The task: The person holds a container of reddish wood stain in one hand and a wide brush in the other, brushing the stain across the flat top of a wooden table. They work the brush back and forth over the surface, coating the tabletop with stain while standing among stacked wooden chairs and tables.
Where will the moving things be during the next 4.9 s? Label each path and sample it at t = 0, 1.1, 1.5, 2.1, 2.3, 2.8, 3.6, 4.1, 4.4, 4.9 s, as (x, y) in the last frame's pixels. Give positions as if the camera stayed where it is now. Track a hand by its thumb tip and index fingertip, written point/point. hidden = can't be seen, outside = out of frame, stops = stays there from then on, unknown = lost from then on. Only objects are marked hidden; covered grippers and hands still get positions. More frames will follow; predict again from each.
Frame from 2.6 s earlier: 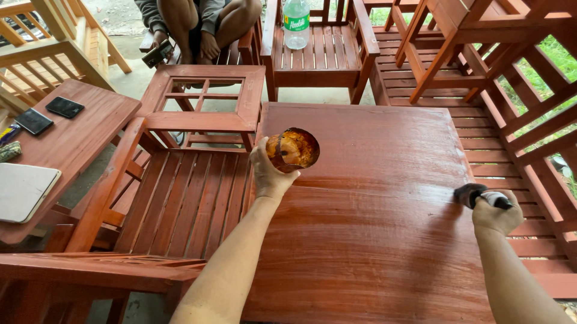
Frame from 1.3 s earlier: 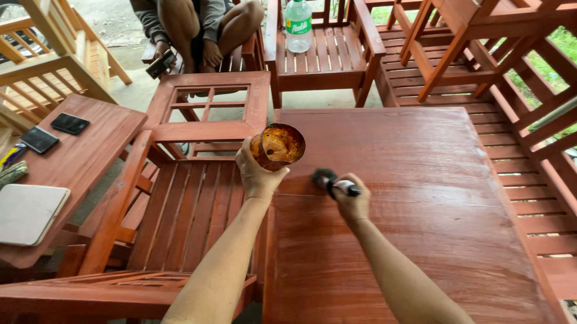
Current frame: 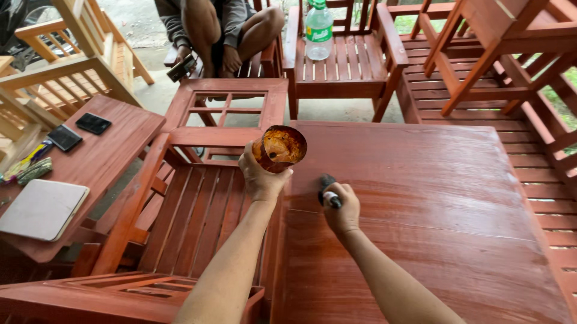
round container of wood stain: (280, 148) (274, 152) (276, 153) (270, 152) (280, 150) (318, 152) (347, 152) (396, 152) (438, 148) (436, 145)
wide brush with black and white handle: (330, 193) (311, 195) (312, 182) (317, 159) (318, 174) (445, 194) (393, 185) (503, 186) (516, 193) (497, 155)
left hand: (290, 170)/(252, 144) (284, 171)/(245, 145) (287, 172)/(248, 147) (281, 170)/(243, 146) (292, 169)/(252, 144) (329, 171)/(289, 143) (356, 174)/(319, 141) (406, 174)/(366, 143) (446, 170)/(408, 138) (448, 166)/(406, 136)
right hand: (327, 196)/(327, 194) (315, 198)/(315, 194) (313, 182)/(316, 178) (312, 158)/(317, 155) (317, 175)/(321, 172) (444, 193)/(450, 192) (388, 186)/(393, 184) (497, 191)/(503, 187) (517, 199)/(515, 196) (497, 160)/(493, 157)

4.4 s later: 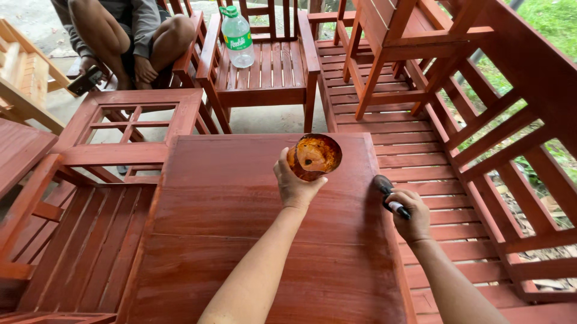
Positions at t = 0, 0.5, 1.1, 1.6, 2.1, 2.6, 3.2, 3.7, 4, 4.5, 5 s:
round container of wood stain: (315, 157) (316, 153) (322, 158) (335, 159) (335, 158) (321, 151) (309, 160) (320, 157) (340, 167) (361, 200) (389, 231)
wide brush with black and white handle: (390, 196) (379, 159) (383, 174) (393, 212) (412, 231) (384, 177) (373, 139) (383, 162) (396, 200) (421, 281) outside
left hand: (325, 179)/(284, 149) (329, 174)/(287, 146) (334, 180)/(293, 150) (347, 184)/(305, 148) (346, 184)/(305, 147) (333, 174)/(292, 143) (323, 180)/(282, 152) (333, 180)/(293, 149) (349, 194)/(311, 156) (365, 231)/(331, 181) (392, 264)/(357, 208)
right hand: (391, 202)/(389, 199) (379, 164)/(375, 162) (384, 178)/(381, 176) (396, 220)/(393, 217) (411, 231)/(408, 230) (388, 184)/(382, 181) (374, 140)/(369, 136) (383, 164)/(380, 162) (399, 204)/(395, 204) (425, 292)/(420, 286) outside

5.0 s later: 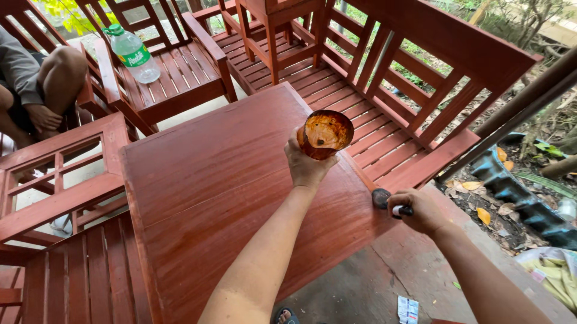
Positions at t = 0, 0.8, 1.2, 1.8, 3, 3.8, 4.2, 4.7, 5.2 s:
round container of wood stain: (325, 134) (336, 176) (332, 184) (277, 181) (93, 191) (98, 187) (90, 194) (94, 193) (87, 204)
wide brush with black and white handle: (392, 204) (417, 213) (359, 203) (298, 181) (184, 214) (158, 150) (148, 142) (161, 169) (174, 205)
left hand: (338, 157)/(297, 129) (345, 196)/(312, 161) (339, 198)/(310, 166) (285, 192)/(251, 166) (123, 201)/(51, 199) (127, 192)/(62, 198) (120, 197)/(54, 204) (124, 198)/(58, 206) (119, 212)/(44, 221)
right hand: (397, 213)/(394, 212) (418, 214)/(413, 214) (367, 211)/(359, 209) (302, 188)/(301, 181) (186, 209)/(191, 201) (155, 144)/(165, 143) (143, 138)/(151, 133) (157, 166)/(161, 161) (173, 203)/(176, 198)

